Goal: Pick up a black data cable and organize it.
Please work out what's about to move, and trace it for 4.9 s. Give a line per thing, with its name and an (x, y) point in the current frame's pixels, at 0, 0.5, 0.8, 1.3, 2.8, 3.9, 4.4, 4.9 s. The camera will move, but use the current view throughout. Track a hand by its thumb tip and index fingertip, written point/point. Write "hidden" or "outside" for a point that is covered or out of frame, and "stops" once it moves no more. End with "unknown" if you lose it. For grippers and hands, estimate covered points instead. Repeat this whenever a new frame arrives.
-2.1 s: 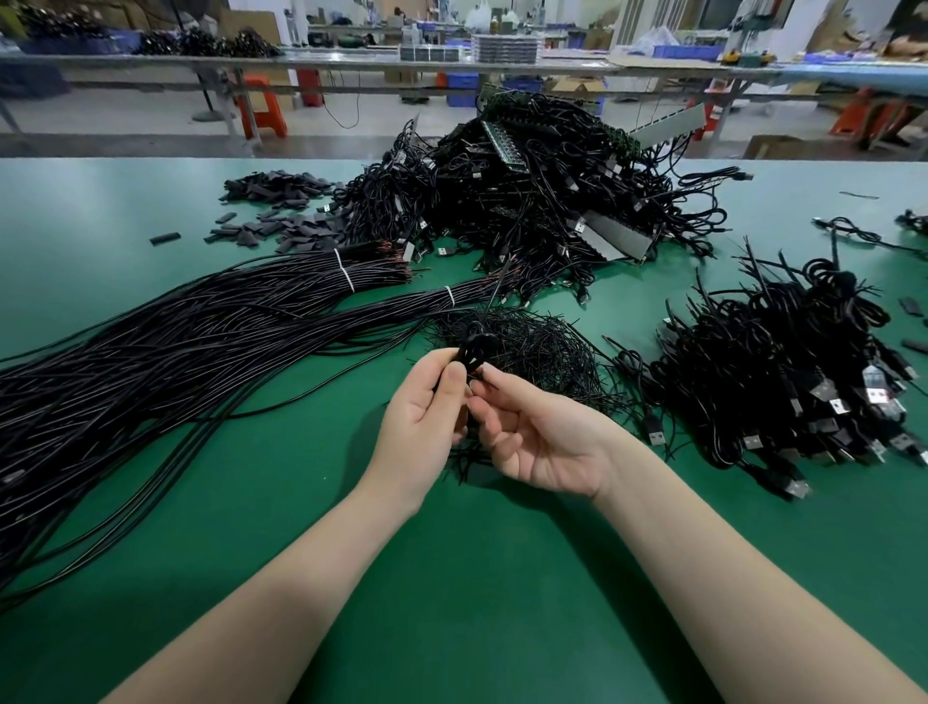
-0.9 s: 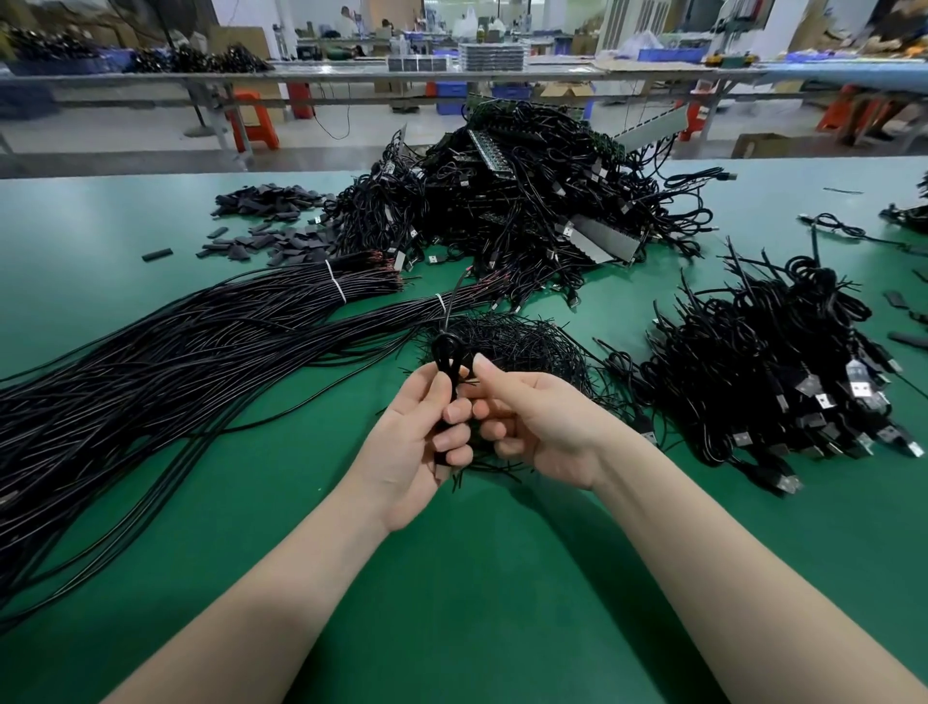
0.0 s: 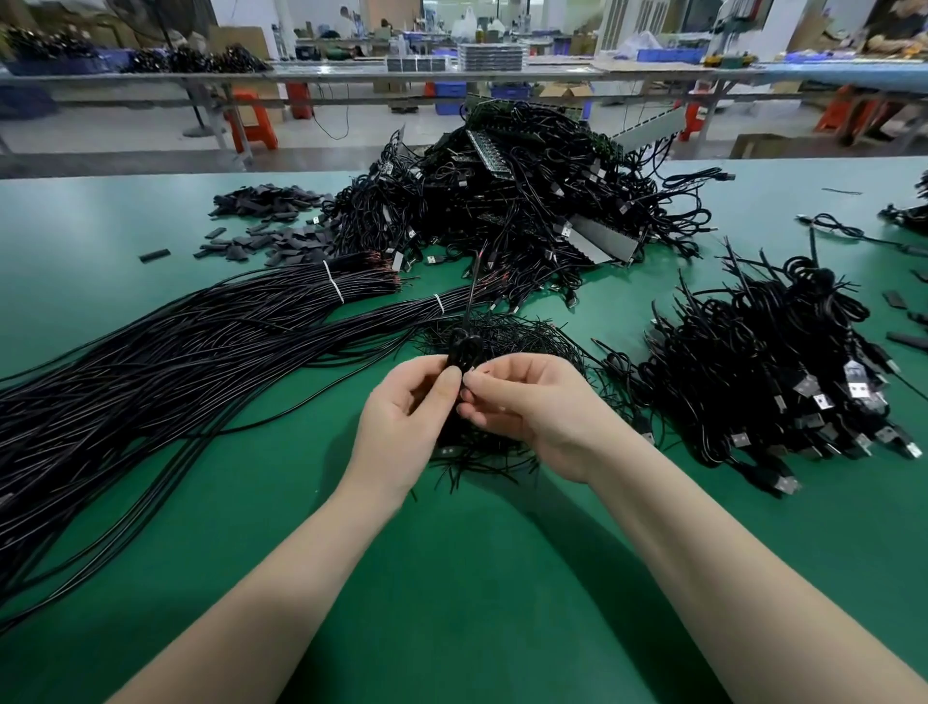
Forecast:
left hand: (455, 372)/(462, 362) (465, 375)/(452, 392) (465, 382)/(468, 382) (465, 396)/(476, 377) (461, 383)/(466, 398) (463, 375)/(465, 386) (454, 373)/(454, 363) (448, 351)/(484, 374)
right hand: (459, 380)/(461, 387) (496, 371)/(483, 376) (480, 382)/(475, 369) (465, 391)/(468, 399) (475, 383)/(474, 389) (483, 373)/(474, 374) (464, 369)/(466, 374) (465, 370)/(461, 363)

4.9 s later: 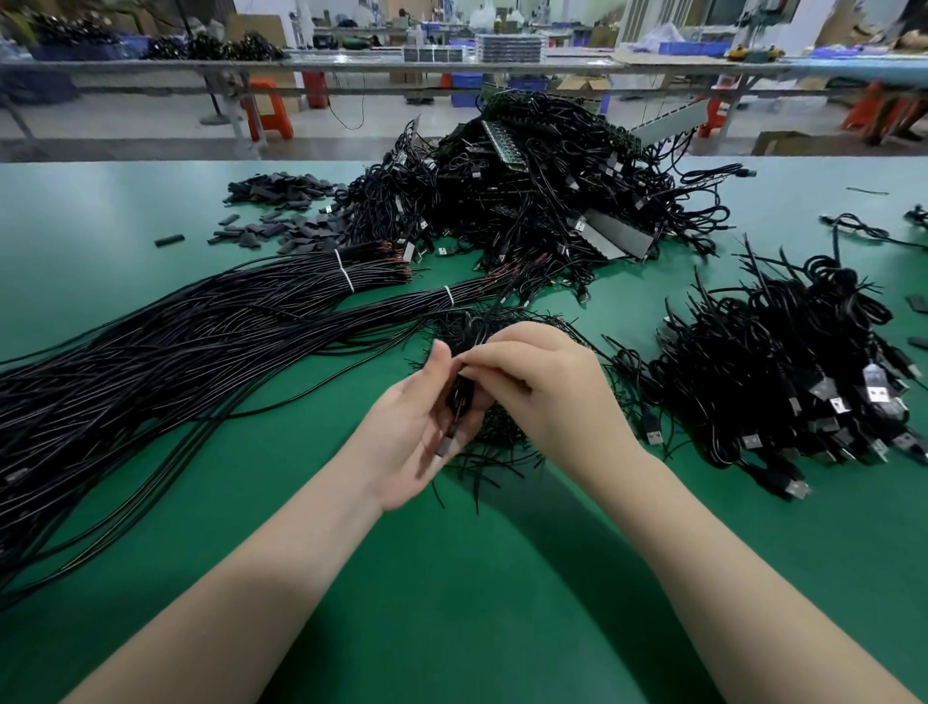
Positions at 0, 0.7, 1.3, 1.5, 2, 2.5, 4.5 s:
black USB data cable: (461, 389) (465, 391) (507, 338) (730, 211) (779, 292) (802, 299) (802, 299)
left hand: (456, 342)/(491, 367) (464, 370)/(492, 372) (480, 388)/(460, 319) (393, 353)/(386, 296) (363, 373)/(377, 336) (400, 353)/(407, 346) (230, 281)/(237, 290)
right hand: (472, 362)/(469, 355) (465, 377)/(475, 367) (509, 336)/(520, 318) (723, 192)/(750, 168) (773, 264)/(792, 288) (553, 429)/(535, 407) outside

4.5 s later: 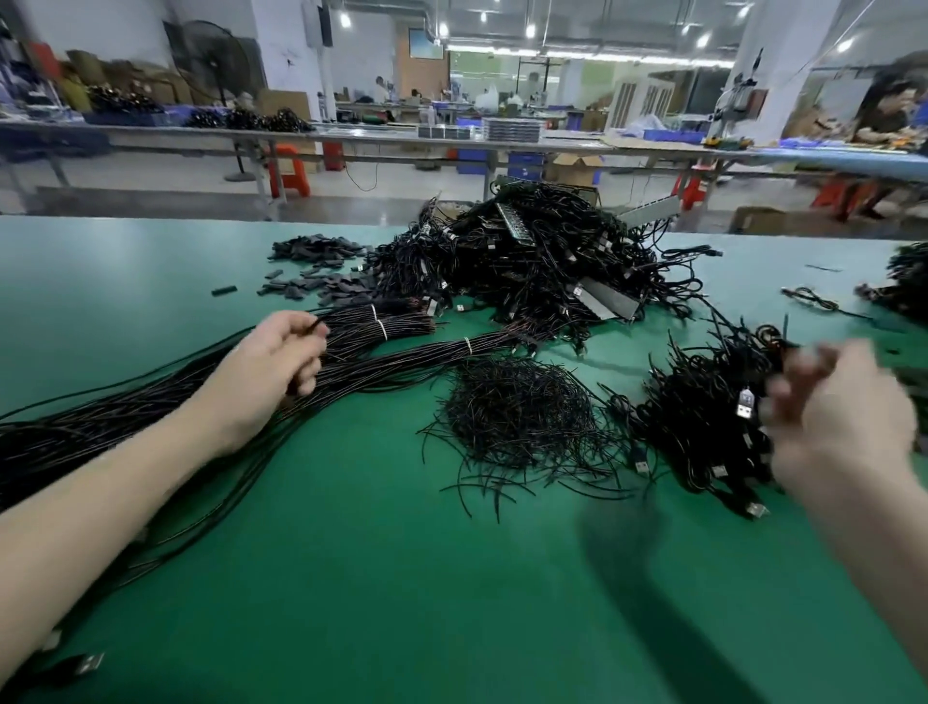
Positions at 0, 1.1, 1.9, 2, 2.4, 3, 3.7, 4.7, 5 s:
black USB data cable: hidden (521, 319) (519, 374) (523, 370) (507, 395) (497, 347) (486, 329) (515, 335) (535, 329)
left hand: (323, 329)/(331, 336) (524, 283)/(571, 305) (508, 256)/(561, 263) (499, 258)/(548, 272) (573, 331)/(588, 410) (514, 257)/(568, 310) (526, 265)/(541, 336) (534, 263)/(548, 317) (557, 293)/(576, 321)
right hand: (843, 376)/(833, 372) (512, 326)/(500, 339) (527, 386)/(546, 436) (533, 382)/(547, 431) (547, 379)/(585, 414) (494, 395)/(509, 445) (525, 385)/(558, 416) (532, 342)/(515, 337) (516, 352)/(551, 368)

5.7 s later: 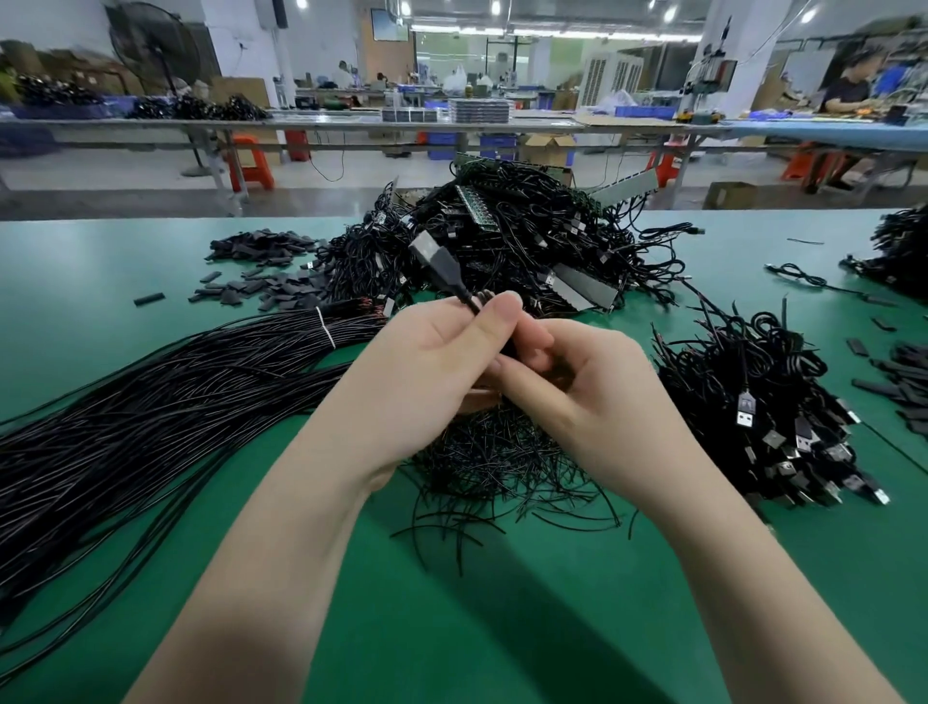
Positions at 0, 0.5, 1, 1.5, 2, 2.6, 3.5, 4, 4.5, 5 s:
black USB data cable: (500, 337) (527, 332) (516, 460) (502, 512) (432, 454) (421, 448) (427, 455) (472, 473) (542, 501) (463, 470)
black twist tie: hidden hidden hidden hidden hidden (535, 423) (499, 433) (468, 464) (538, 493) (473, 455)
left hand: (517, 290)/(558, 346) (465, 291)/(464, 306) (529, 486)/(506, 443) (466, 524)/(478, 500) (435, 450)/(437, 444) (421, 439)/(427, 458) (444, 442)/(446, 452) (477, 468)/(474, 466) (532, 511)/(549, 512) (460, 441)/(475, 470)
right hand: (483, 358)/(521, 392) (520, 343)/(524, 380) (497, 466)/(520, 495) (488, 524)/(503, 553) (521, 440)/(517, 427) (538, 415)/(538, 418) (509, 428)/(499, 430) (470, 455)/(471, 457) (532, 498)/(547, 500) (478, 442)/(484, 455)

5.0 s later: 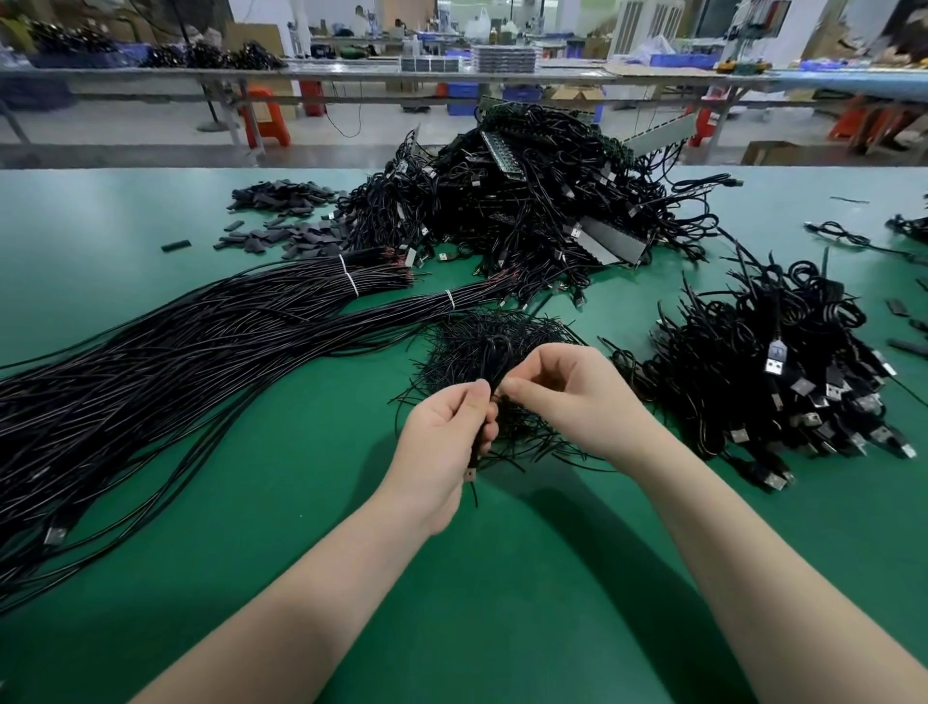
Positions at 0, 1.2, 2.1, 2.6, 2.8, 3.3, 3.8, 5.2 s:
black USB data cable: (486, 406) (477, 387) (487, 380) (481, 373) (478, 373) (474, 381) (480, 352) (483, 368)
black twist tie: (496, 392) (481, 383) (492, 377) (487, 372) (480, 372) (480, 378) (495, 348) (493, 364)
left hand: (483, 380)/(498, 408) (476, 376)/(490, 384) (499, 387)/(487, 366) (479, 374)/(477, 353) (476, 374)/(474, 352) (477, 376)/(476, 363) (476, 343)/(492, 357) (494, 356)/(496, 362)
right hand: (501, 381)/(507, 392) (481, 382)/(484, 380) (491, 378)/(503, 382) (488, 369)/(490, 374) (480, 370)/(482, 366) (488, 376)/(491, 384) (517, 341)/(515, 347) (487, 366)/(495, 379)

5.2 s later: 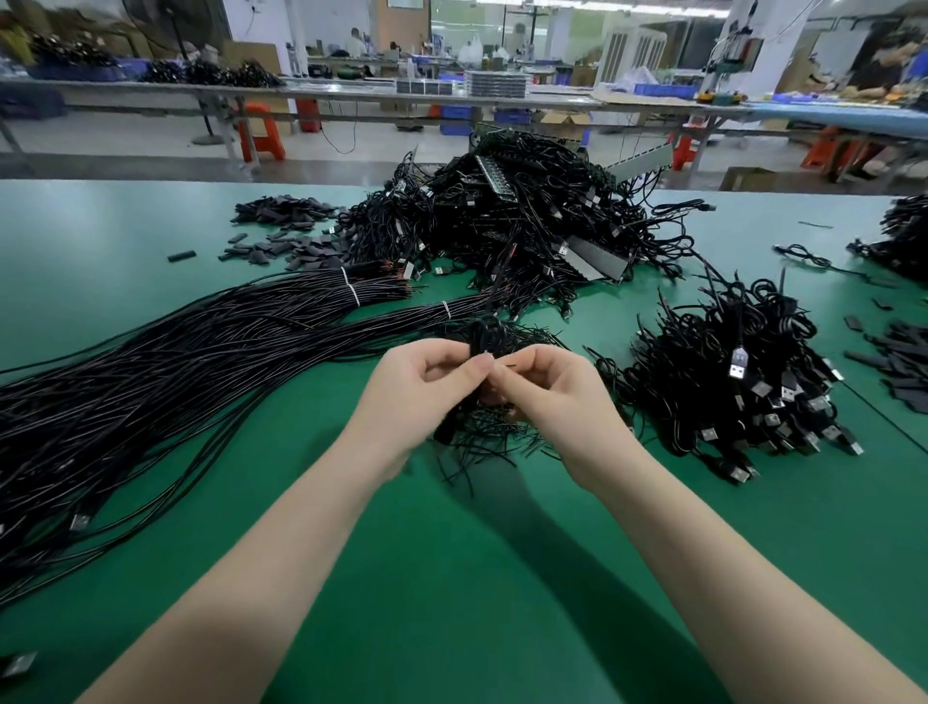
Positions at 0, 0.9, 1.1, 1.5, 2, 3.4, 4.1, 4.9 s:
black USB data cable: (480, 369) (502, 405) (490, 428) (491, 413) (487, 415) (730, 297) (718, 313) hidden
black twist tie: (489, 364) (506, 408) (497, 414) (501, 406) hidden hidden hidden hidden
left hand: (490, 357)/(491, 363) (494, 398)/(498, 385) (500, 408)/(500, 426) (488, 400)/(486, 386) (487, 391)/(516, 401) (397, 404)/(419, 394) (403, 400)/(403, 400) (410, 385)/(408, 354)
right hand: (483, 366)/(490, 378) (503, 416)/(506, 416) (527, 399)/(512, 409) (500, 411)/(496, 415) (517, 431)/(505, 389) (724, 285)/(761, 293) (340, 360)/(311, 336) unknown

